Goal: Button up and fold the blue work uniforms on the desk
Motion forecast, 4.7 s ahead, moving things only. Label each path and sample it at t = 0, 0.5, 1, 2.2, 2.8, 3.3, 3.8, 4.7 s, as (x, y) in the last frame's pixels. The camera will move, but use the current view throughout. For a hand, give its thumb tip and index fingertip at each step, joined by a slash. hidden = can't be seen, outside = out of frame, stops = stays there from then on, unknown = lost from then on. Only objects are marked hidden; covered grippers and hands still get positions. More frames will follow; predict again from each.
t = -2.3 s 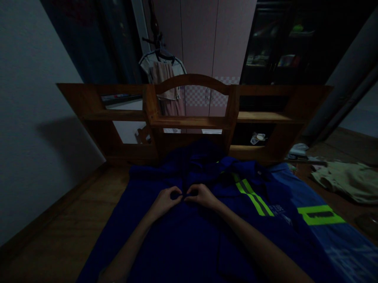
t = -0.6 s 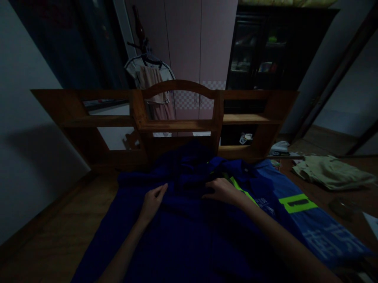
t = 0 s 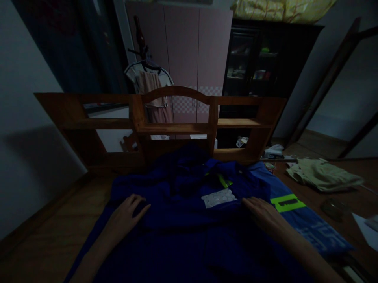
dark blue work jacket with reflective stripes: (188, 224) (189, 233) (188, 228) stops
left hand: (146, 209)/(147, 202) (140, 211)/(141, 204) (138, 210)/(141, 206) (140, 212)/(140, 209) (141, 213)/(140, 209) (141, 212)/(141, 209) (140, 213)/(141, 209) (123, 217)/(120, 210)
right hand: (256, 211)/(241, 203) (157, 219)/(153, 202) (146, 211)/(147, 206) (145, 210)/(146, 207) (145, 216)/(146, 211) (146, 213)/(148, 208) (144, 214)/(146, 210) (149, 207)/(150, 204)

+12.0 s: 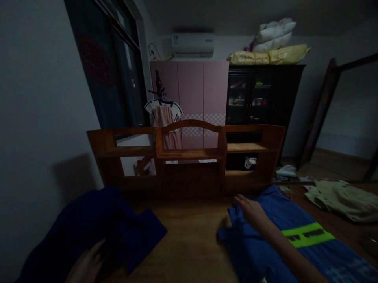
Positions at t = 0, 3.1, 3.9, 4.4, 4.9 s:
lighter blue work shirt with neon stripe: (289, 240) (186, 247) (181, 242) (180, 244) (180, 246)
left hand: (101, 237)/(110, 232) (145, 249)/(154, 232) (208, 225)/(207, 218) (208, 225)/(208, 219) (209, 227)/(208, 222)
right hand: (247, 207)/(234, 199) (244, 242)/(236, 228) (214, 221)/(212, 218) (212, 224)/(212, 221) (212, 224)/(212, 221)

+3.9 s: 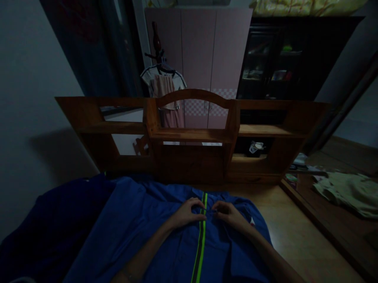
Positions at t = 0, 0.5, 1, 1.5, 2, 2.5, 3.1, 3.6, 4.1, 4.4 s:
lighter blue work shirt with neon stripe: (174, 236) (173, 238) (173, 240) (172, 240) (173, 239) (173, 240) (172, 239) (172, 239) (182, 246) (184, 246)
left hand: (207, 220)/(206, 210) (207, 220)/(207, 212) (208, 221)/(206, 215) (208, 221)/(206, 215) (205, 220)/(206, 214) (205, 218)/(206, 213) (207, 215)/(207, 213) (195, 206)/(195, 202) (194, 215)/(192, 209) (188, 219)/(189, 211)
right hand: (215, 215)/(212, 211) (212, 219)/(211, 214) (212, 219)/(211, 214) (212, 219)/(211, 214) (212, 220)/(212, 215) (211, 220)/(213, 215) (210, 214)/(213, 213) (221, 206)/(224, 207) (214, 213)/(211, 199) (194, 220)/(193, 209)

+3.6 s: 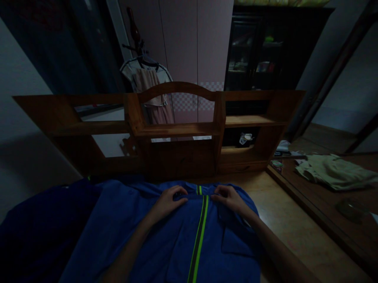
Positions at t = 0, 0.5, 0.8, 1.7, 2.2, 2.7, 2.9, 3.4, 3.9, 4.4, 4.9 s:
lighter blue work shirt with neon stripe: (167, 233) (177, 239) (180, 237) (178, 241) (178, 242) stops
left hand: (187, 199)/(187, 196) (187, 208)/(185, 202) (182, 212)/(183, 205) (183, 209)/(184, 205) (183, 209)/(184, 207) (183, 205)/(182, 201) (183, 207)/(183, 204) (183, 210)/(184, 206) (181, 206)/(183, 203) (183, 207)/(185, 204) (183, 205)/(183, 202)
right hand: (213, 196)/(215, 197) (206, 203)/(203, 191) (188, 212)/(186, 202) (188, 208)/(188, 203) (188, 208)/(190, 204) (188, 207)/(190, 202) (189, 207)/(191, 202) (189, 209)/(190, 203) (189, 208)/(189, 203) (188, 210)/(188, 205) (190, 203)/(187, 197)

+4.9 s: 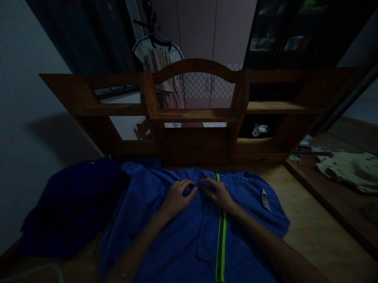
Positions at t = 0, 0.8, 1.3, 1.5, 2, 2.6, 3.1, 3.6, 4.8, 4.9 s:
lighter blue work shirt with neon stripe: (189, 222) (216, 230) (215, 226) (215, 226) (215, 226) (214, 226) (214, 227) (213, 226) (226, 225) (226, 224)
left hand: (196, 189)/(196, 186) (208, 200)/(206, 196) (204, 194)/(205, 193) (205, 194)/(205, 193) (205, 194)/(205, 192) (204, 191)/(204, 189) (205, 192)/(205, 189) (201, 188)/(200, 188) (191, 203)/(192, 198) (191, 203)/(192, 197)
right hand: (202, 188)/(199, 182) (249, 203)/(248, 191) (210, 193)/(211, 189) (210, 194)/(211, 192) (209, 195)/(210, 192) (210, 194)/(210, 192) (210, 193)/(210, 190) (214, 188)/(216, 190) (197, 203)/(197, 195) (197, 201)/(198, 196)

